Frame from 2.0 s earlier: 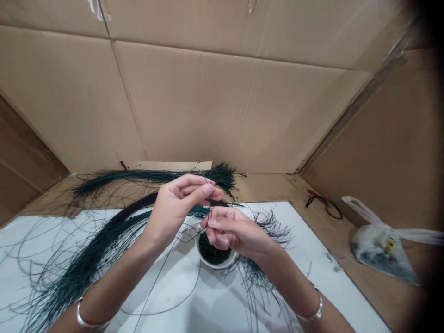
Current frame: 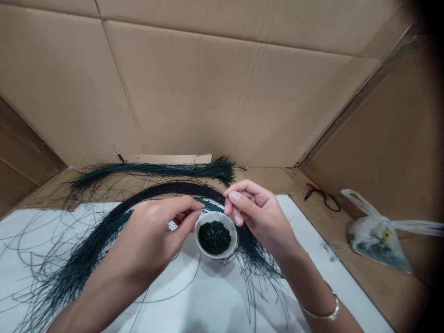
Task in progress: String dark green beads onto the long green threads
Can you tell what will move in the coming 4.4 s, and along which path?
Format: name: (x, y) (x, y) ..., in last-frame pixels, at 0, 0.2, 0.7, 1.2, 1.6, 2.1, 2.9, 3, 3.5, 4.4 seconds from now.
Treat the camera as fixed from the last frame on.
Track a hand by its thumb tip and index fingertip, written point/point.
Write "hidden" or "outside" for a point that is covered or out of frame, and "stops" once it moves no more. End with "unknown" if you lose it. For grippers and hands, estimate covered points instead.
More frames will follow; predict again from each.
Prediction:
thin dark green thread: (211, 209) (212, 210) (200, 218) (199, 217) (198, 216) (199, 213) (212, 209) (212, 209) (217, 208) (217, 212)
left hand: (198, 211)/(203, 217) (200, 212)/(207, 219) (204, 217)/(225, 216) (202, 216)/(223, 212) (203, 216)/(223, 212) (205, 213)/(216, 201) (213, 207)/(213, 215) (211, 205)/(216, 209) (201, 206)/(221, 198) (189, 208)/(213, 199)
right hand: (229, 192)/(228, 196) (227, 193)/(223, 196) (224, 195)/(221, 199) (223, 196)/(219, 188) (220, 209)/(216, 210) (220, 202)/(215, 194) (211, 215)/(219, 208) (212, 213)/(219, 207) (215, 202)/(220, 204) (215, 200)/(219, 202)

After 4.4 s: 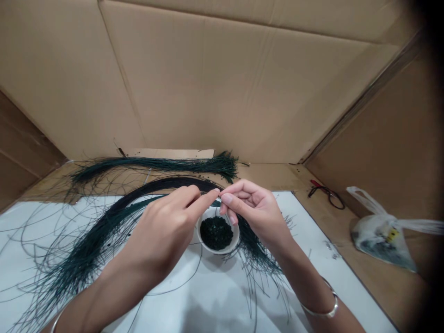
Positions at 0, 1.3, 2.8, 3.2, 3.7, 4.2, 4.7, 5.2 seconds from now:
left hand: (191, 203)/(216, 194) (197, 202)/(213, 195) (219, 206)/(221, 210) (216, 201)/(218, 204) (215, 202)/(221, 202) (215, 202)/(222, 200) (215, 203)/(221, 204) (214, 203)/(220, 207)

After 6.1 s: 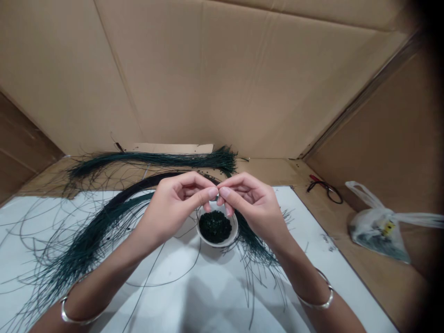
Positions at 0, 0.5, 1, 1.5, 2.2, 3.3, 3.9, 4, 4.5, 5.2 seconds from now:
small dark green bead: hidden hidden hidden (223, 187) hidden (225, 195) (225, 193) (224, 193) (221, 195) (219, 196)
left hand: (223, 191)/(219, 196) (219, 194)/(219, 197) (217, 194)/(219, 202) (215, 190)/(216, 200) (217, 201)/(214, 216) (212, 201)/(218, 203) (213, 198)/(220, 200) (214, 199)/(219, 200) (216, 198)/(217, 201) (214, 196)/(215, 204)
right hand: (216, 193)/(220, 191) (229, 181)/(226, 183) (226, 181)/(226, 181) (223, 183)/(223, 181) (220, 204)/(212, 207) (224, 193)/(225, 191) (225, 189)/(223, 188) (224, 190)/(223, 188) (221, 194)/(222, 189) (218, 196)/(219, 191)

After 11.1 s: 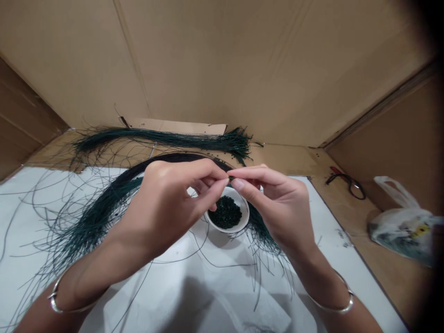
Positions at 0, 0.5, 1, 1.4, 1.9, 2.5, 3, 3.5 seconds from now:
left hand: (223, 181)/(227, 190) (225, 182)/(226, 190) (224, 183)/(226, 188) (234, 188)/(229, 188) (231, 179)/(228, 183) (232, 180)/(229, 176) (235, 174)/(230, 165) (236, 162)/(230, 165)
right hand: (230, 178)/(226, 175) (231, 180)/(227, 182) (232, 181)/(228, 181) (231, 184)/(227, 185) (231, 184)/(226, 191) (230, 185)/(226, 192) (227, 183)/(224, 186) (231, 178)/(230, 176)

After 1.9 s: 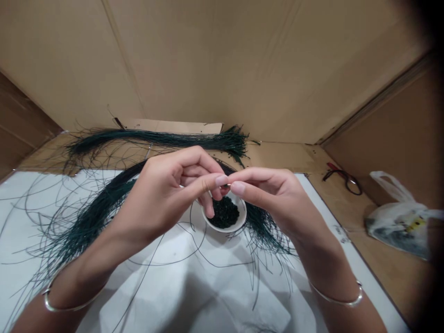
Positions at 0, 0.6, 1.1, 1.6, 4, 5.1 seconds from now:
thin dark green thread: (226, 186) (225, 188) (221, 188) (220, 177) (247, 196) (229, 181)
small dark green bead: hidden hidden hidden (228, 178) hidden (238, 171)
left hand: (226, 179)/(223, 183) (228, 180)/(224, 176) (230, 174)/(225, 164) (230, 162)/(225, 165) unknown
right hand: (226, 184)/(222, 191) (226, 185)/(221, 192) (222, 183)/(220, 186) (226, 178)/(225, 176) (241, 159)/(242, 150) (239, 170)/(240, 163)

